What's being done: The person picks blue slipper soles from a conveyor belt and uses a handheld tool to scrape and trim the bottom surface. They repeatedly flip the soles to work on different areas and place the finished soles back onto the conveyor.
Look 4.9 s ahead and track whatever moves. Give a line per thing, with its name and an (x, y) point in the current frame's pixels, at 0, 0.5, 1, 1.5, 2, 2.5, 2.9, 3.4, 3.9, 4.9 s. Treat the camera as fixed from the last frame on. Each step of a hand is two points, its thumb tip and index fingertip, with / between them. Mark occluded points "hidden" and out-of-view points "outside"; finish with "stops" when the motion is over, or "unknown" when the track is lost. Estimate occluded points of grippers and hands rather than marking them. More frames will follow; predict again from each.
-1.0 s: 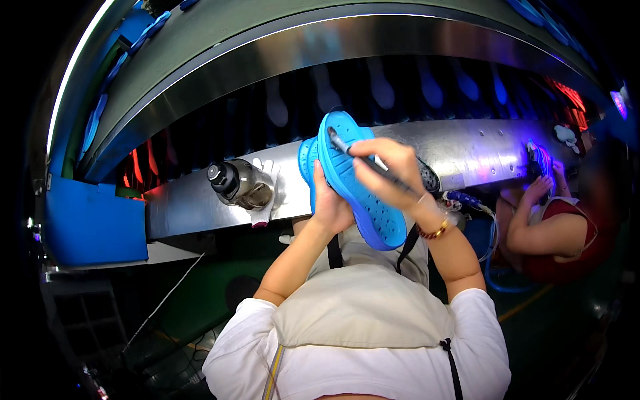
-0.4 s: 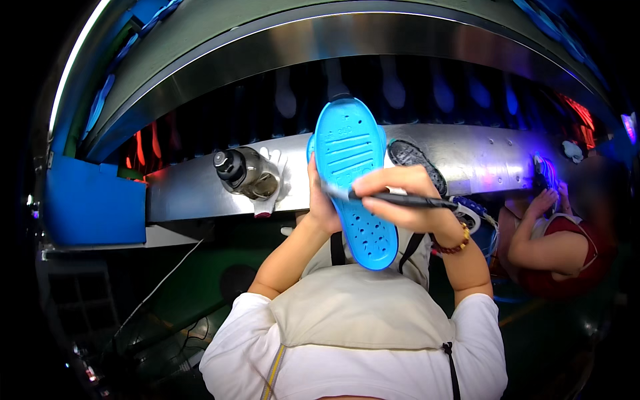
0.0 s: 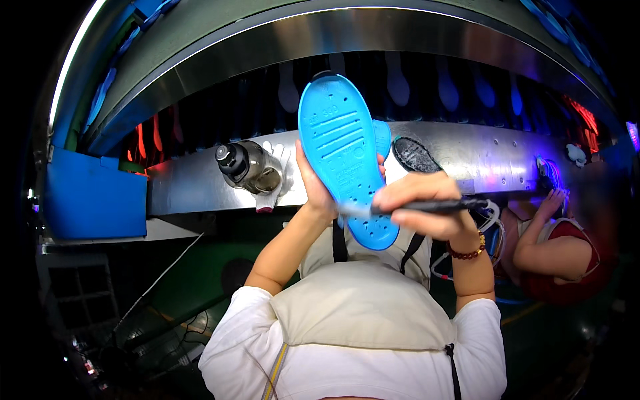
blue slipper sole: (348, 162) (322, 146) (338, 118) (402, 178) (376, 187) (334, 155) (344, 167) (325, 154) (359, 117) (405, 189)
black-handled brush tool: (415, 206) (409, 234) (411, 196) (417, 229) (431, 216) (429, 211) (399, 236) (413, 204) (411, 204) (440, 228)
left hand: (294, 142)/(368, 135) (262, 131)/(338, 109) (280, 129)/(350, 111) (363, 159)/(386, 172) (340, 158)/(361, 171) (296, 124)/(341, 129) (298, 129)/(356, 125) (259, 124)/(327, 105) (309, 137)/(362, 118) (394, 163)/(395, 175)
right hand: (393, 216)/(385, 205) (394, 234)/(388, 223) (405, 205)/(397, 190) (404, 241)/(393, 232) (424, 228)/(414, 217) (421, 218)/(413, 202) (378, 226)/(372, 219) (394, 223)/(389, 209) (406, 212)/(401, 195) (426, 237)/(414, 228)

